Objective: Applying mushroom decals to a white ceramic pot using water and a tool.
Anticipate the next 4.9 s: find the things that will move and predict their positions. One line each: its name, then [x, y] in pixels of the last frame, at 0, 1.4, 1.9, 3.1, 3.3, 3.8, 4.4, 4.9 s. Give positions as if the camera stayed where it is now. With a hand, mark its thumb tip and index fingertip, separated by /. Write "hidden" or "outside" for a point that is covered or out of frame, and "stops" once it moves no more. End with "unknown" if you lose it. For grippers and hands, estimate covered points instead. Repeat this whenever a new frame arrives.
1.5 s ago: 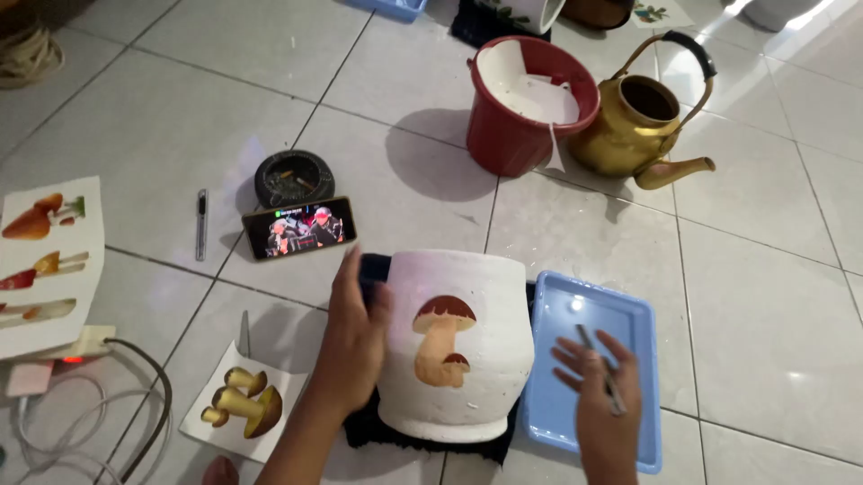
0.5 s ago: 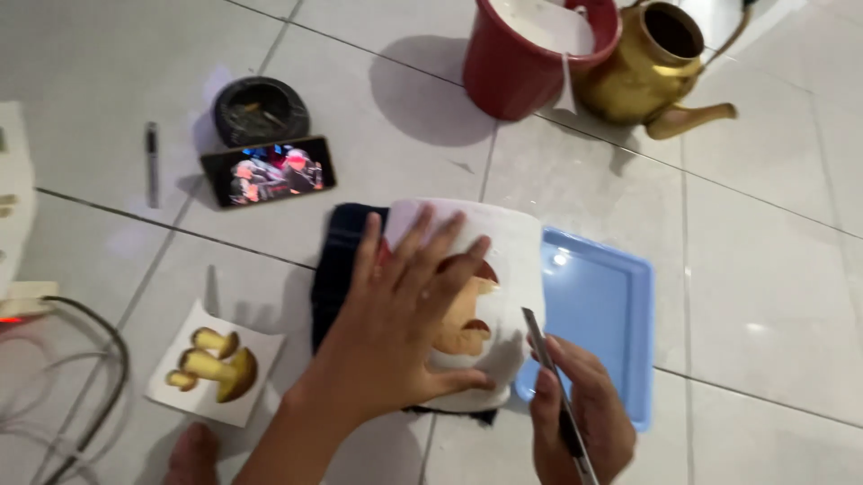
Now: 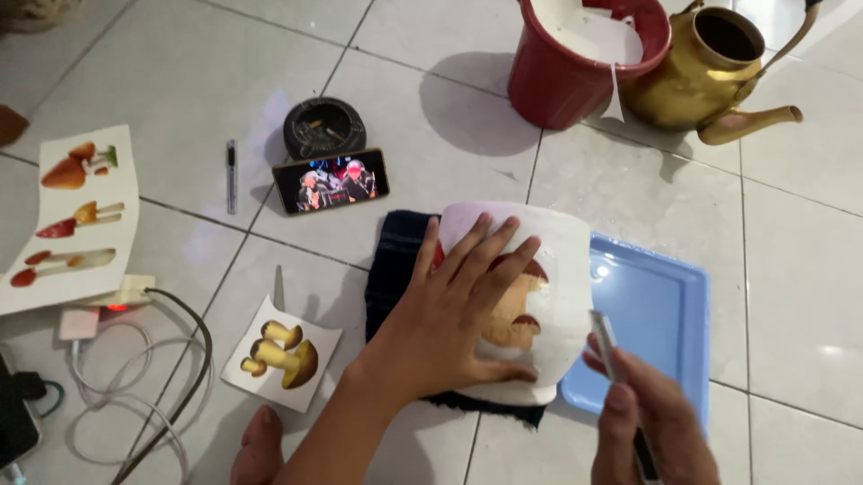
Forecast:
slim metal craft knife: [624, 401] [589, 380] [609, 370] [612, 355] [615, 350] [617, 351] [618, 338] [620, 339]
left hand: [539, 378]/[533, 242] [542, 382]/[537, 240] [536, 380]/[536, 239] [535, 379]/[541, 245] [539, 377]/[539, 239] [538, 380]/[539, 239] [538, 378]/[536, 236] [538, 372]/[520, 224]
right hand: [617, 384]/[622, 354] [579, 362]/[602, 337] [584, 348]/[592, 331] [596, 341]/[593, 340] [605, 332]/[601, 343] [602, 330]/[602, 343] [602, 320]/[604, 337] [604, 320]/[607, 336]

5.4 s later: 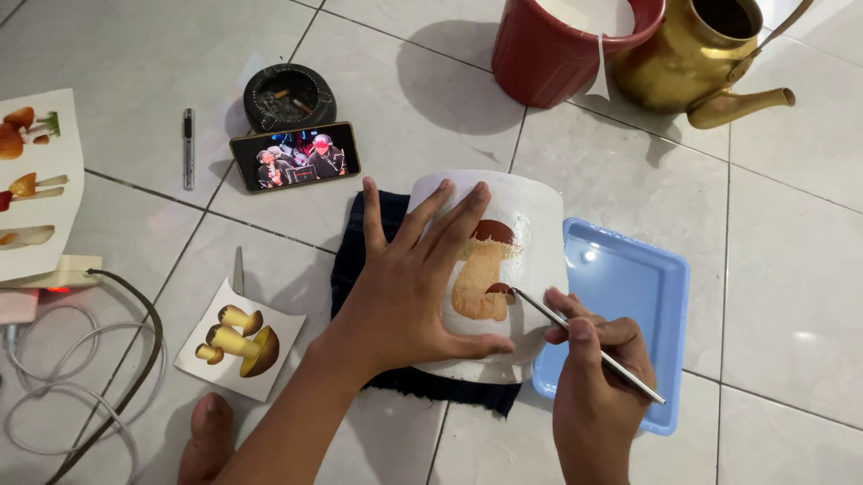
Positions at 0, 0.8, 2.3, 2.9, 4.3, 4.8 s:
white ceramic pot with mushroom decals: [481, 276] [478, 276] [473, 278] [478, 289] [463, 277] [473, 289]
slim metal craft knife: [588, 345] [557, 361] [529, 392] [547, 405] [660, 303] [677, 326]
left hand: [515, 355]/[479, 193] [500, 349]/[469, 186] [494, 361]/[466, 188] [491, 365]/[444, 196] [533, 393]/[547, 235] [506, 385]/[530, 237]
right hand: [581, 319]/[582, 340] [536, 330]/[553, 345] [517, 364]/[528, 385] [530, 374]/[542, 397] [693, 317]/[651, 310] [713, 342]/[662, 311]

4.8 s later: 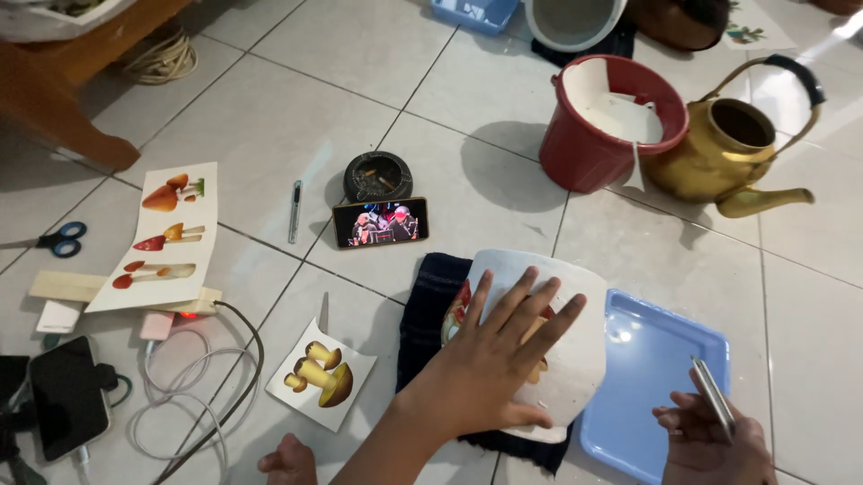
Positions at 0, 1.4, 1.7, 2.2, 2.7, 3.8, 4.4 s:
slim metal craft knife: [715, 400] [702, 416] [644, 398] [636, 386] stops
left hand: [555, 433]/[579, 302] [541, 412]/[572, 296] [539, 412]/[562, 290] [549, 410]/[561, 290] [545, 411]/[558, 299] [553, 406]/[563, 299] [552, 409]/[562, 299]
right hand: [751, 418]/[698, 385] [681, 388]/[674, 385] [621, 386]/[625, 380] [614, 373]/[615, 374] [613, 371]/[610, 374] stops

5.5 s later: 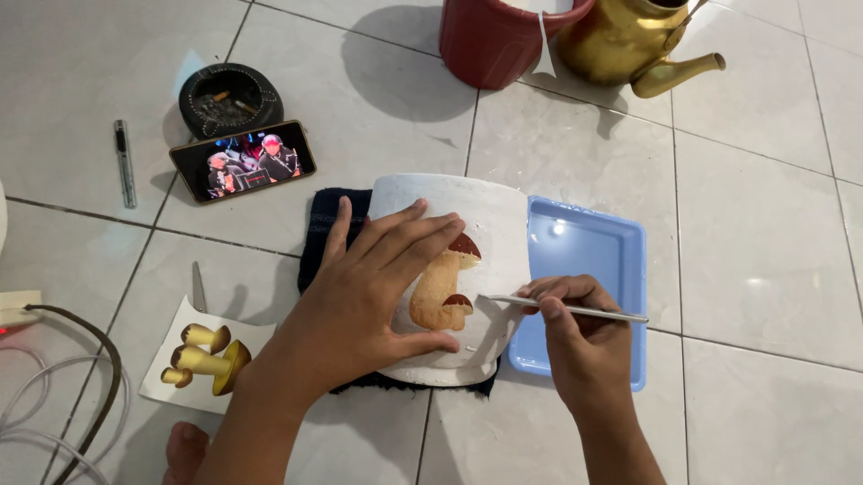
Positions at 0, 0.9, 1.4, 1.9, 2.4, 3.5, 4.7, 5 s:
slim metal craft knife: [565, 307] [578, 305] [665, 293] [698, 320] [687, 321] [643, 313] [619, 268] [620, 301]
left hand: [458, 355]/[458, 224] [495, 351]/[508, 285] [505, 326]/[528, 297] [480, 392]/[487, 354] [476, 387]/[478, 379] outside [420, 366]/[418, 198] [429, 360]/[413, 209]
right hand: [543, 297]/[544, 301] [571, 292]/[569, 306] [670, 278]/[655, 292] [705, 307]/[688, 314] [695, 303]/[674, 306] [647, 301]/[636, 306] [615, 260]/[611, 264] [615, 278]/[604, 279]

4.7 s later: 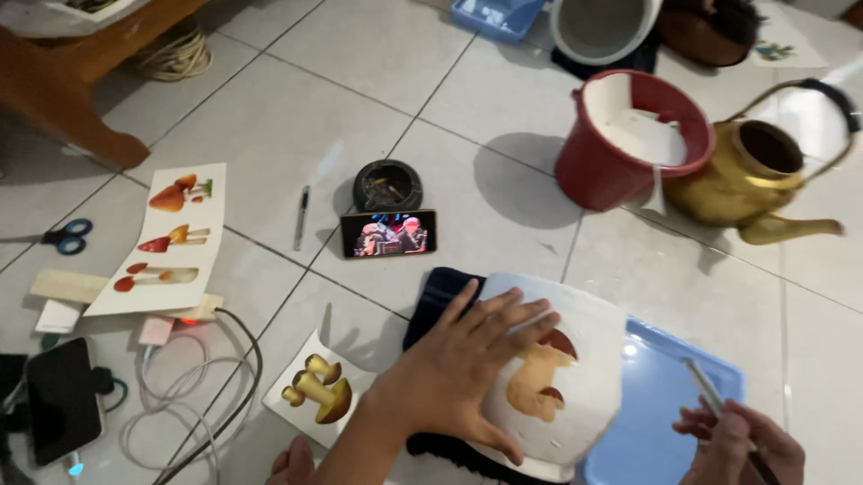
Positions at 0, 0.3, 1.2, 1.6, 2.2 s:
white ceramic pot with mushroom decals: [550, 375] [553, 387] outside stops
slim metal craft knife: [728, 419] [730, 457] hidden hidden [702, 462]
right hand: [723, 410]/[718, 412] [725, 430]/[712, 428] outside outside/[735, 482] [724, 462]/[703, 438]

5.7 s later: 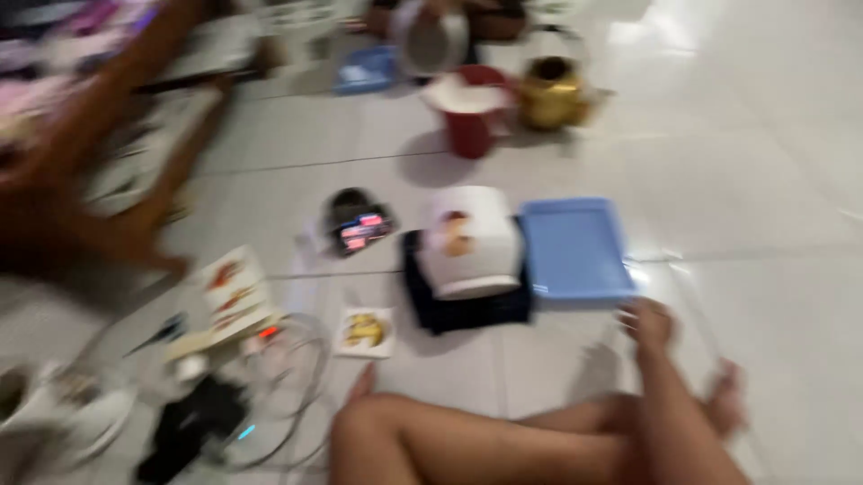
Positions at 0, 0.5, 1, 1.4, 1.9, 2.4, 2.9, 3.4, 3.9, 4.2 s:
white ceramic pot with mushroom decals: [472, 242] [472, 242] [472, 242] [472, 242] [455, 258] [460, 266] stops
slim metal craft knife: hidden hidden [578, 300] [557, 288] [527, 271] [536, 255] [515, 252] [515, 242] stops
right hand: [638, 298]/[630, 299] [617, 308]/[610, 308] [570, 300]/[570, 295] unknown

